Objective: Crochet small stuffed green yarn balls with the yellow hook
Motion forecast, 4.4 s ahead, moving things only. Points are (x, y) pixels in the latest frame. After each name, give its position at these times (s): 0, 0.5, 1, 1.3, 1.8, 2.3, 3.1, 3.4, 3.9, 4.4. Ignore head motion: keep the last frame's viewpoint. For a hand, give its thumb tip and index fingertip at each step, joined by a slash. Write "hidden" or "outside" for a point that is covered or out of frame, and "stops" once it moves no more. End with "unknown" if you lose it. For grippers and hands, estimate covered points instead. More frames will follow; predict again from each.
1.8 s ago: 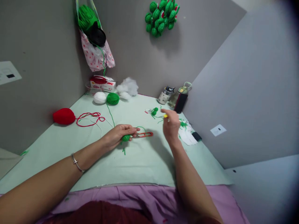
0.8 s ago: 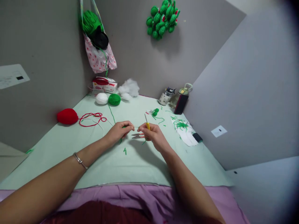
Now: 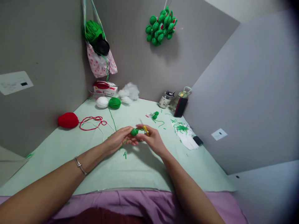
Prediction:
yellow crochet hook: (145, 129) (143, 129) (145, 126) (153, 123) (146, 128) (144, 129) (142, 131) (141, 129) (140, 129) (150, 126)
left hand: (134, 127)/(136, 132) (137, 132)/(135, 128) (140, 140)/(135, 132) (138, 135)/(131, 130) (138, 132)/(136, 130) (139, 137)/(141, 131) (137, 136)/(141, 132) (138, 137)/(140, 131) (140, 139)/(140, 133) (136, 132)/(137, 128)
right hand: (138, 133)/(137, 126) (135, 132)/(137, 131) (139, 127)/(139, 129) (147, 123)/(145, 124) (140, 128)/(141, 134) (138, 132)/(138, 135) (136, 136)/(136, 136) (137, 133)/(136, 137) (138, 132)/(136, 137) (144, 128)/(143, 132)

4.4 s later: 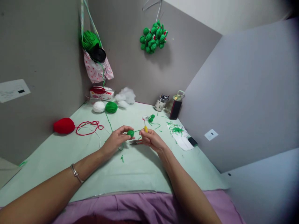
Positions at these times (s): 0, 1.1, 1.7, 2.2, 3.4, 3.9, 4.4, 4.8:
yellow crochet hook: (146, 129) (148, 128) (163, 123) (165, 126) (136, 131) (137, 130) (138, 130) (135, 130)
small green crocheted ball: (130, 133) (134, 142) (154, 123) stops
small green crocheted ball: (151, 119) (151, 119) (151, 119) (151, 119) (129, 132) (133, 138) (133, 140) (131, 137)
left hand: (133, 135)/(134, 131) (137, 139)/(139, 137) (135, 138)/(137, 138) (134, 139)/(136, 139) (132, 132)/(130, 129) (136, 142)/(137, 137) (136, 136)/(135, 137) (135, 135)/(135, 137)
right hand: (141, 131)/(140, 135) (141, 130)/(142, 134) (156, 121)/(154, 122) (158, 126)/(160, 125) (130, 136)/(130, 128) (131, 131)/(133, 134) (132, 130)/(133, 135) (132, 133)/(132, 138)

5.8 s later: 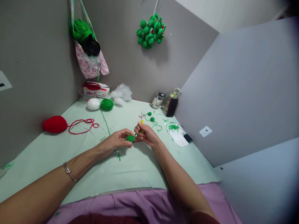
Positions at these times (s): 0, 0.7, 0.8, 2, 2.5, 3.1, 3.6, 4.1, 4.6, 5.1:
yellow crochet hook: (142, 123) (138, 129) (140, 127) (155, 119) (127, 134) (146, 122) (136, 128) (139, 125) (143, 123) (137, 127)
small green crocheted ball: (131, 138) (127, 133) (128, 135) hidden (152, 122) stops
long green yarn strand: (106, 123) (106, 123) (106, 123) (106, 123) (106, 123) (114, 127) (112, 122) (114, 123) (121, 124) (117, 129)
left hand: (134, 143)/(134, 137) (131, 134)/(130, 133) (132, 136)/(131, 134) (123, 122)/(128, 127) (117, 118)/(125, 120) (130, 133)/(131, 134) (125, 130)/(126, 131) (127, 131)/(127, 132) (126, 128)/(128, 133) (131, 139)/(131, 140)
right hand: (138, 122)/(138, 130) (133, 134)/(134, 138) (134, 131)/(135, 136) (147, 118)/(146, 121) (118, 139)/(122, 141) (138, 122)/(140, 124) (128, 135)/(129, 136) (131, 129)/(133, 131) (134, 126)/(137, 127) (128, 130)/(131, 131)

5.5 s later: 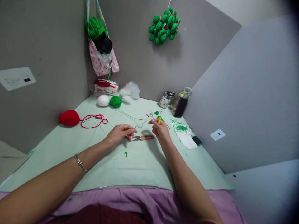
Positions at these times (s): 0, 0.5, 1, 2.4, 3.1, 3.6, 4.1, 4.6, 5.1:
yellow crochet hook: (159, 120) (144, 127) (151, 124) (143, 128) (151, 124) (148, 126) stops
long green yarn strand: (134, 119) (132, 118) (132, 118) (126, 117) (127, 120) (124, 122) (124, 121) (124, 122) (125, 124)
left hand: (138, 130)/(136, 133) (138, 129)/(135, 133) (139, 135)/(136, 136) (135, 124)/(135, 127) (137, 128)/(136, 130) (137, 127)/(136, 130) (137, 128)/(136, 129) (137, 130)/(134, 132) (138, 131)/(138, 133)
right hand: (151, 118)/(154, 123) (134, 130)/(136, 131) (140, 125)/(139, 127) (139, 132)/(138, 132) (141, 125)/(141, 128) (136, 130)/(138, 131) (137, 128)/(139, 129) stops

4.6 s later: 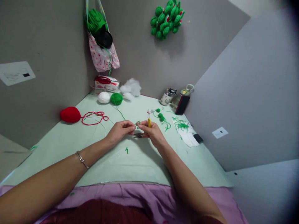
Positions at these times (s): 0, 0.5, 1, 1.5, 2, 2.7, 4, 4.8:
yellow crochet hook: (149, 123) (148, 124) (149, 123) (152, 121) (158, 120) (139, 141) (150, 121) (147, 124)
left hand: (138, 127)/(135, 129) (139, 128)/(139, 130) (139, 127)/(139, 128) (140, 129)/(138, 130) (136, 124)/(134, 122) (138, 126)/(135, 123) (139, 127)/(137, 123) (126, 104)/(130, 113)
right hand: (137, 125)/(139, 126) (136, 125)/(138, 125) (137, 124)/(139, 125) (140, 122)/(143, 123) (157, 112)/(147, 124) (136, 129)/(133, 133) (143, 120)/(140, 123) (139, 125)/(135, 129)

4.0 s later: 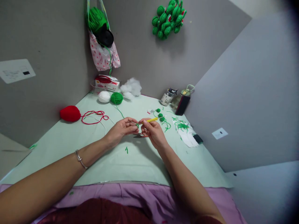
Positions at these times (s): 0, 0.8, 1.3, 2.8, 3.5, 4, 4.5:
yellow crochet hook: (151, 121) (147, 124) (162, 122) (169, 126) (167, 132) (167, 135) (165, 129)
long green yarn strand: (124, 116) (131, 120) (124, 113) (129, 115) (130, 117) (131, 117) (129, 115)
left hand: (140, 127)/(138, 123) (126, 103)/(131, 113) (142, 107)/(150, 110) (151, 124)/(152, 116) (152, 126)/(150, 118) (153, 129)/(152, 119) (152, 131)/(151, 117)
right hand: (143, 120)/(140, 123) (140, 125)/(136, 129) (154, 120)/(151, 123) (159, 123)/(155, 123) (155, 127)/(151, 125) (154, 130)/(150, 127) (154, 126)/(151, 125)

